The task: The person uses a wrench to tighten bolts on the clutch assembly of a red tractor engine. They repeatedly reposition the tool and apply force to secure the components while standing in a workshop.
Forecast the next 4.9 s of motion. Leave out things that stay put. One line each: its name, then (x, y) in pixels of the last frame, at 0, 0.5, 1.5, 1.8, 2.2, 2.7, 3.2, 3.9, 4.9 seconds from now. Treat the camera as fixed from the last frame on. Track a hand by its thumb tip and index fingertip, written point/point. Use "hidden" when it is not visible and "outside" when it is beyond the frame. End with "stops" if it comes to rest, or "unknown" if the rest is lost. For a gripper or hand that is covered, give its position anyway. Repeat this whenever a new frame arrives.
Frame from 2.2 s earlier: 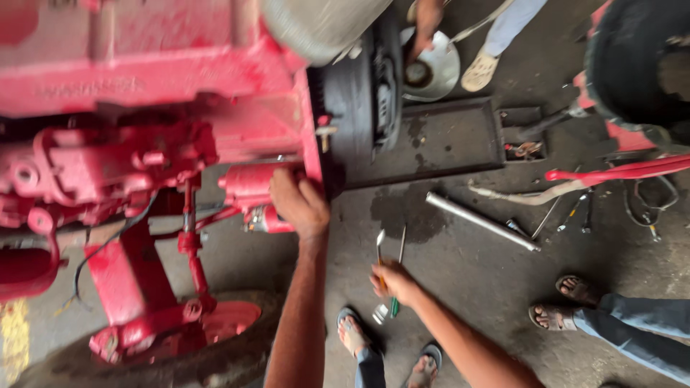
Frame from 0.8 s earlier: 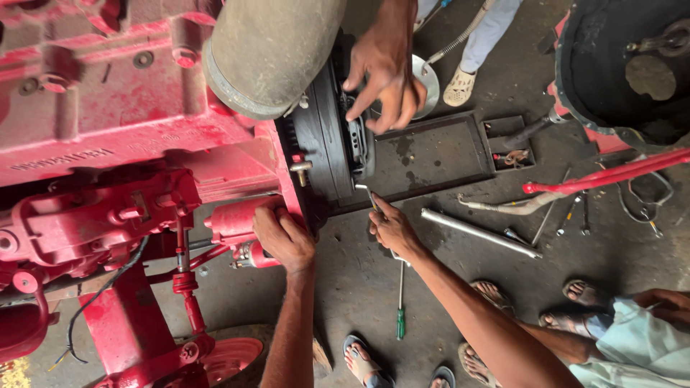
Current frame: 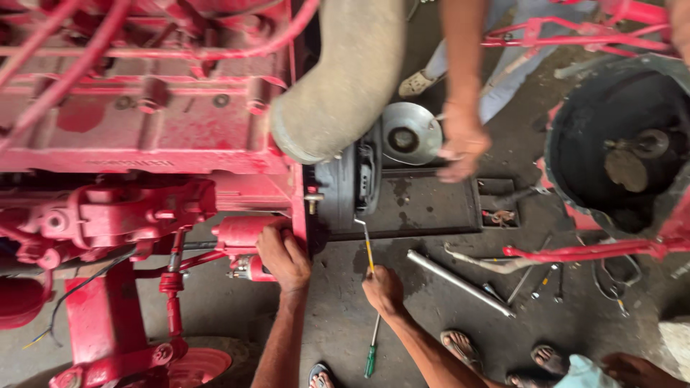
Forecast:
offset ring wrench with yellow band: (371, 262) (368, 262) (369, 235) (383, 241) (383, 242) (379, 242) (362, 231) (382, 238) (378, 231)
dark socket tool: hidden hidden hidden hidden (370, 257) (370, 255) (367, 255) (359, 248) (356, 250)
left hand: (285, 231)/(284, 221) (291, 243)/(285, 233) (355, 248)/(352, 243) (357, 235)/(359, 232) (365, 242)/(369, 240) (364, 242)/(369, 241) (363, 243)/(368, 242) (351, 236)/(356, 235) (347, 237)/(353, 237)
right hand: (369, 271)/(370, 276) (365, 263)/(367, 274) (366, 224)/(369, 211) (376, 215)/(376, 204) (368, 219)/(365, 208) (361, 221)/(357, 213) (358, 222)/(362, 211) (368, 216)/(365, 205) (365, 208)/(364, 204)

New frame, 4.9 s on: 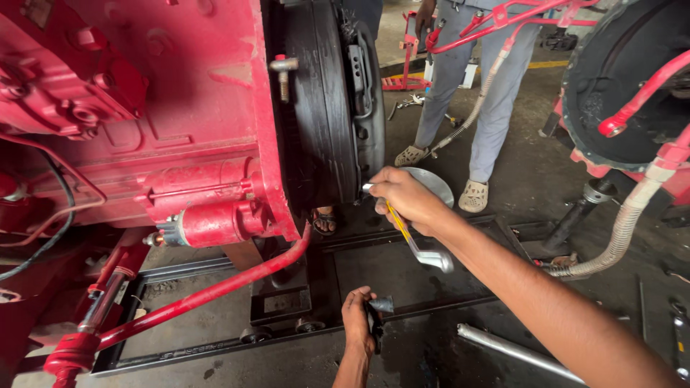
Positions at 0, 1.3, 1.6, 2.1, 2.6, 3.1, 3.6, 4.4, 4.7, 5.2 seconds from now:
offset ring wrench with yellow band: (400, 223) (383, 238) (401, 237) (386, 239) (406, 219) (383, 237) (415, 215) (390, 245) (395, 242) (403, 236)
dark socket tool: (376, 309) (373, 309) (377, 308) (375, 307) (378, 309) (378, 308) (388, 303) stops
left hand: (361, 291)/(369, 289) (358, 290)/(366, 290) (363, 291)/(370, 289) (362, 289)/(368, 289) (367, 290)/(373, 289) (366, 290)/(372, 291) (374, 287)/(381, 285) stops
right hand: (373, 186)/(371, 186) (377, 200)/(384, 196) (365, 194)/(371, 201) (374, 195)/(379, 192) (370, 188)/(375, 190) (381, 196)/(385, 196) (370, 186)/(375, 190) (369, 196)/(367, 192) (369, 197)/(371, 187) (381, 189)/(380, 194)

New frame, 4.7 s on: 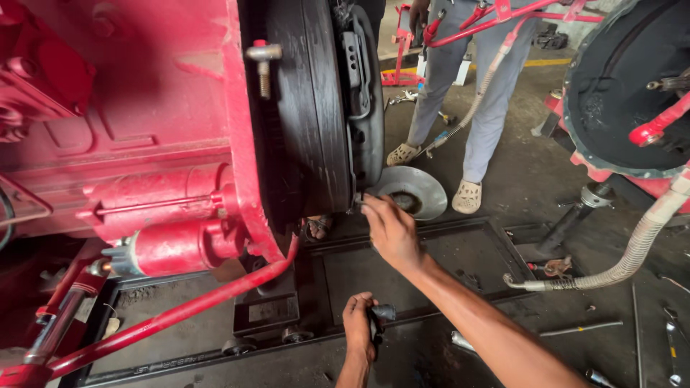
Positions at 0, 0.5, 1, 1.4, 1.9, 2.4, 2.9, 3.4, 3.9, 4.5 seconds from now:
offset ring wrench with yellow band: (393, 257) (402, 251) (369, 223) (396, 248) (363, 228) (397, 240) (377, 256) (369, 261) (377, 267) (384, 297)
dark socket tool: (378, 316) (378, 313) (379, 316) (378, 315) (378, 316) (377, 316) (373, 317) (376, 319) (392, 325) (401, 349)
left hand: (362, 296)/(371, 295) (365, 297)/(372, 293) (366, 297)/(373, 297) (365, 298)/(371, 295) (366, 298)/(371, 295) (364, 297)/(370, 294) (362, 298)/(369, 294) (363, 297)/(370, 294) (362, 286)/(398, 293) (401, 300)/(412, 314)
right hand: (364, 207)/(366, 197) (377, 199)/(376, 204) (372, 204)/(376, 200) (373, 195)/(375, 199) (362, 204)/(364, 197) (363, 194)/(367, 199) (375, 204)/(379, 204) (361, 201)/(364, 202) (375, 223)/(378, 219) (363, 187)/(362, 195)

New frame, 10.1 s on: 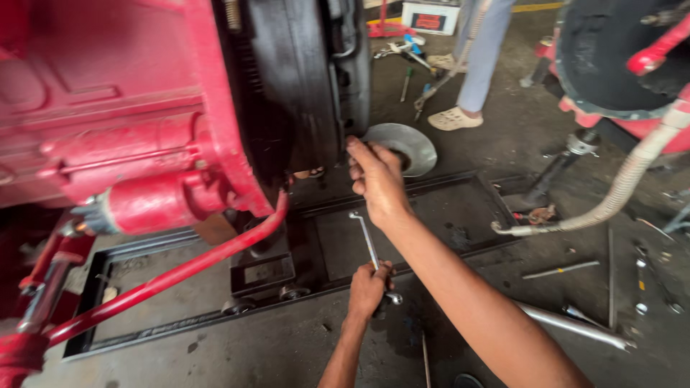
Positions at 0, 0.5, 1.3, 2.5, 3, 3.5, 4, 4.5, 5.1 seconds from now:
small dark clutch bolt: (349, 143) (356, 150) (349, 138) (354, 138) (360, 145) (358, 146) (358, 145) (363, 147) (363, 145)

